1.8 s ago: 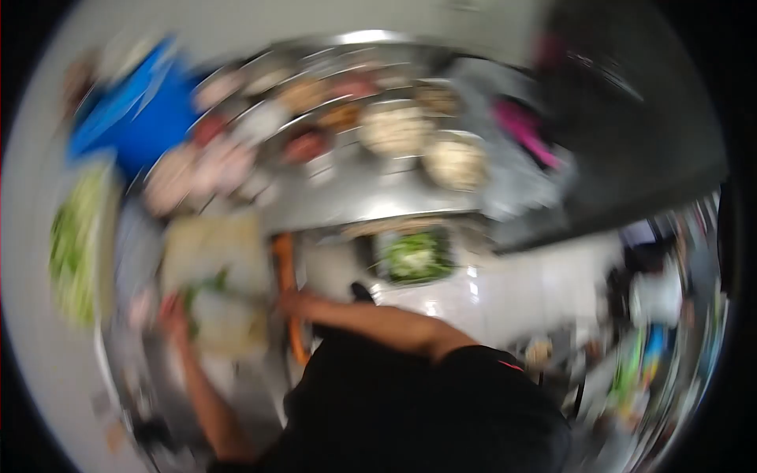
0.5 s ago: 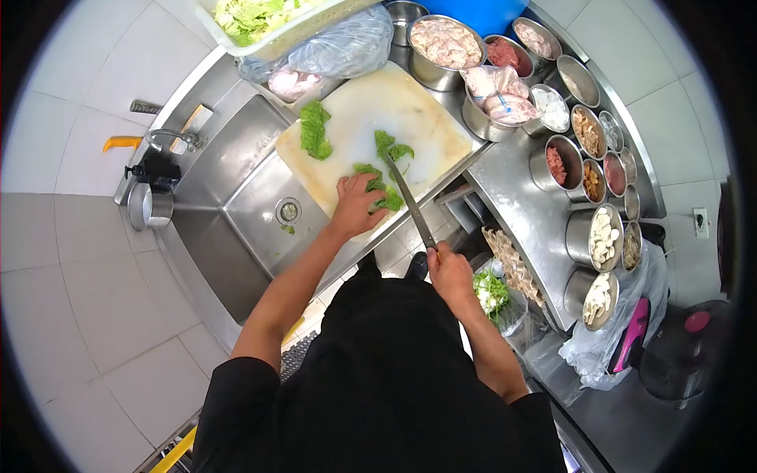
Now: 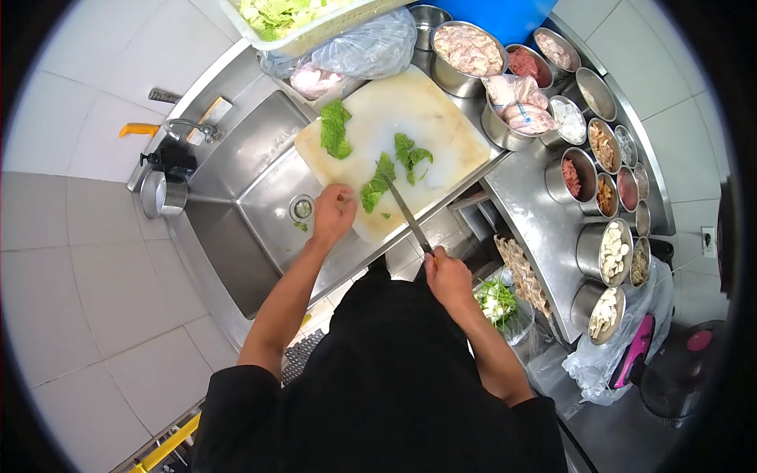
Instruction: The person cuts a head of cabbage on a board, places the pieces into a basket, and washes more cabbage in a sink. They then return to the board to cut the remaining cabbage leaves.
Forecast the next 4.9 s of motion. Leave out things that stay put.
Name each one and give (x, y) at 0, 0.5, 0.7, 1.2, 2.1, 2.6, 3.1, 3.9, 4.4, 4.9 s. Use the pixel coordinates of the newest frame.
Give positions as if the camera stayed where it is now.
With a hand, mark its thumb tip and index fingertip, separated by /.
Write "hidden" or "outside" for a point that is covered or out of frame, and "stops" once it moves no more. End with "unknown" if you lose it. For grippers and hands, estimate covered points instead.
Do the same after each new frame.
long kitchen knife: (412, 221) (405, 202) (418, 196) (403, 210) (406, 200) (403, 200) (438, 207) (428, 210) (408, 195) (390, 216)
green cabbage leaf: (376, 187) (378, 186) (378, 175) (377, 186) (376, 193) (373, 187) outside hidden hidden hidden
green cabbage leaf: (334, 130) (334, 130) (334, 130) (334, 130) (334, 130) (334, 130) (334, 130) (382, 173) (373, 188) (373, 197)
left hand: (352, 200)/(354, 194) (374, 189)/(368, 180) (380, 182)/(371, 169) (378, 211)/(370, 192) (374, 199)/(376, 186) (368, 193)/(366, 179) (324, 12)/(313, 4) (365, 188)/(374, 181) (368, 184)/(364, 182) (366, 201)/(359, 203)
right hand: (429, 253)/(436, 256) (424, 232)/(429, 232) (433, 231)/(439, 233) (419, 245)/(426, 248) (421, 234)/(428, 233) (420, 240)/(426, 239) (450, 248)/(456, 252) (438, 239)/(442, 246) (428, 230)/(436, 232) (409, 247)/(417, 249)

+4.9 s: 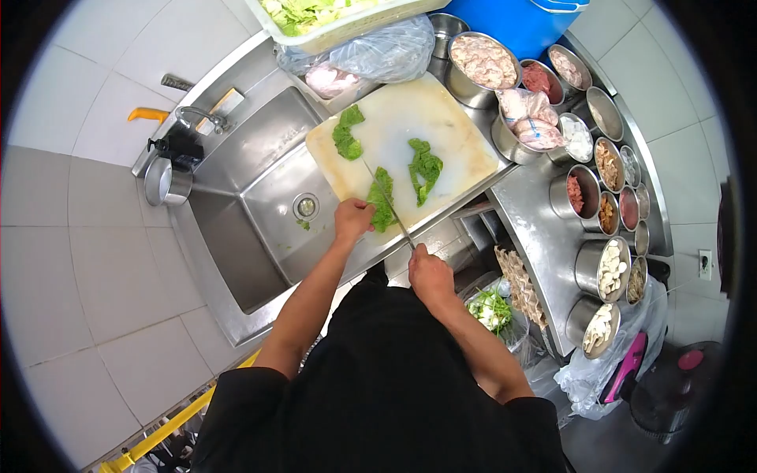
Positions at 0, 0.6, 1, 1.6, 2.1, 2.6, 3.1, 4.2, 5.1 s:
long kitchen knife: (397, 220) (400, 219) (418, 206) (403, 221) (456, 216) (414, 230) (423, 214) (427, 205) (419, 217)
green cabbage leaf: (381, 200) (379, 200) (383, 198) (383, 198) (390, 106) hidden hidden hidden hidden
small green cabbage leaf piece: (347, 144) (347, 144) (347, 144) (347, 144) (347, 144) (352, 143) (371, 178) (366, 194) hidden
left hand: (374, 204)/(366, 205) (373, 195)/(369, 197) (375, 208)/(380, 202) (376, 201)/(376, 194) (380, 110)/(371, 103) (352, 150)/(347, 145) (362, 165)/(358, 150) (378, 169)/(380, 161) (363, 114)/(366, 109)
right hand: (414, 252)/(422, 254) (416, 252)/(423, 253) (431, 243)/(438, 245) (422, 246)/(427, 245) (466, 254)/(471, 257) (430, 259)/(437, 261) (435, 247)/(441, 250) (438, 243)/(445, 247) (430, 245)/(434, 250)

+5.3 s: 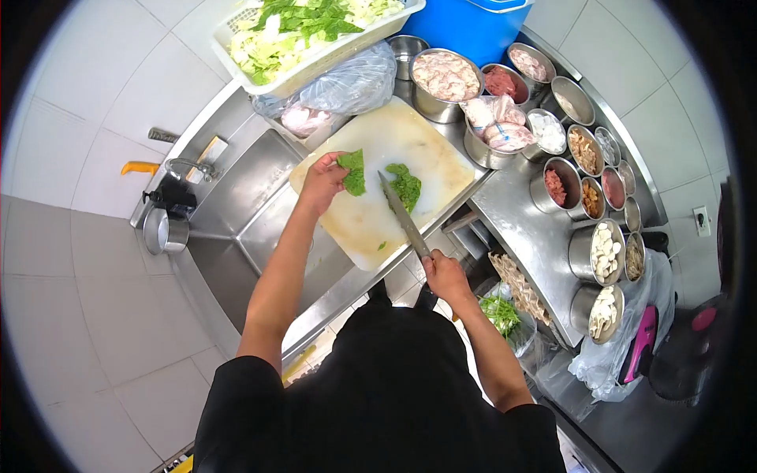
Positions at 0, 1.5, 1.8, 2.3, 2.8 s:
long kitchen knife: (410, 228) (526, 393) (514, 412) (468, 275) (328, 244)
left hand: (347, 168)/(351, 157) (502, 288)/(497, 297) (493, 297)/(484, 295) (324, 288)/(329, 284) (195, 269)/(200, 264)
right hand: (426, 257)/(432, 259) (509, 420)/(506, 423) (498, 432)/(495, 437) (479, 310)/(484, 300) (346, 270)/(348, 253)

